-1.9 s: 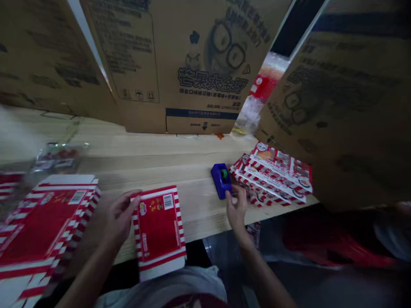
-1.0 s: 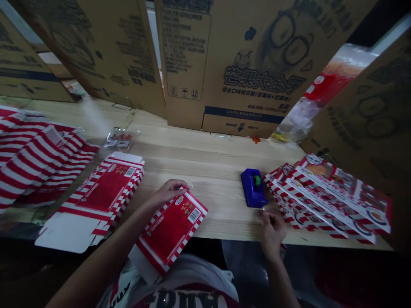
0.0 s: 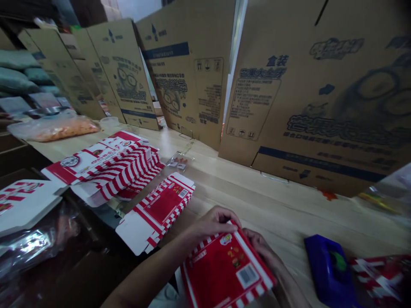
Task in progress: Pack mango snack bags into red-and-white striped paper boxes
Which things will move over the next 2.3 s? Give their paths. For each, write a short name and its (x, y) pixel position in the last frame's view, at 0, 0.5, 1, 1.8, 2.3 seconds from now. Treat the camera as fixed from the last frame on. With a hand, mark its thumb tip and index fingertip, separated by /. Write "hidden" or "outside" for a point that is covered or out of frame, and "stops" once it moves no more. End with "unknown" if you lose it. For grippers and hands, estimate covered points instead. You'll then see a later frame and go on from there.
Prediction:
red-and-white striped paper box: (222, 272) (227, 253) (223, 248) (234, 270) (227, 268)
clear mango snack bag: (180, 162) (180, 160) (203, 166) (229, 201) (243, 209)
left hand: (237, 226)/(236, 225) (182, 168)/(179, 170) (208, 179)/(209, 171) (212, 287)/(245, 256) outside/(234, 248)
right hand: (257, 239)/(240, 238) (235, 238)/(226, 233) (232, 237)/(226, 233) (224, 212)/(217, 204) (248, 223)/(248, 210)

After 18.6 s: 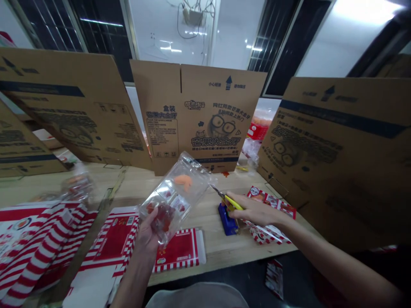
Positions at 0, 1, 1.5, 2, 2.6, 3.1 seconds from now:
clear mango snack bag: (175, 199) (179, 198) (182, 198) (185, 198) (185, 196) (187, 195)
yellow-handled scissors: (227, 198) (232, 198) (235, 202) (239, 203) (244, 206) (242, 200)
left hand: (158, 210)/(157, 205) (164, 207)/(163, 203) (168, 207)/(166, 203) (169, 207)/(167, 202) (169, 204)/(165, 199) (172, 202)/(169, 198)
right hand: (231, 216)/(227, 209) (236, 215)/(235, 210) (236, 219)/(236, 212) (238, 219)/(240, 213) (245, 222)/(245, 216) (242, 215)/(244, 213)

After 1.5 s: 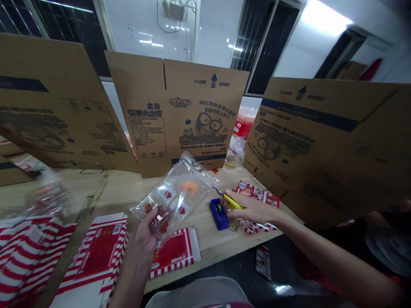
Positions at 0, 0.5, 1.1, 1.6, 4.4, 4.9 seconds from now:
clear mango snack bag: (173, 199) (177, 198) (176, 197) (178, 195) (180, 198) (182, 202)
yellow-handled scissors: (226, 198) (230, 198) (235, 201) (232, 196) (228, 195) (237, 200)
left hand: (158, 210)/(156, 206) (160, 209)/(157, 205) (159, 207)/(154, 202) (163, 204)/(159, 201) (164, 204)/(161, 199) (165, 202)/(163, 197)
right hand: (228, 214)/(228, 207) (230, 214)/(231, 208) (237, 216)/(236, 211) (233, 210)/(235, 207) (227, 205)/(234, 204) (240, 208)/(247, 204)

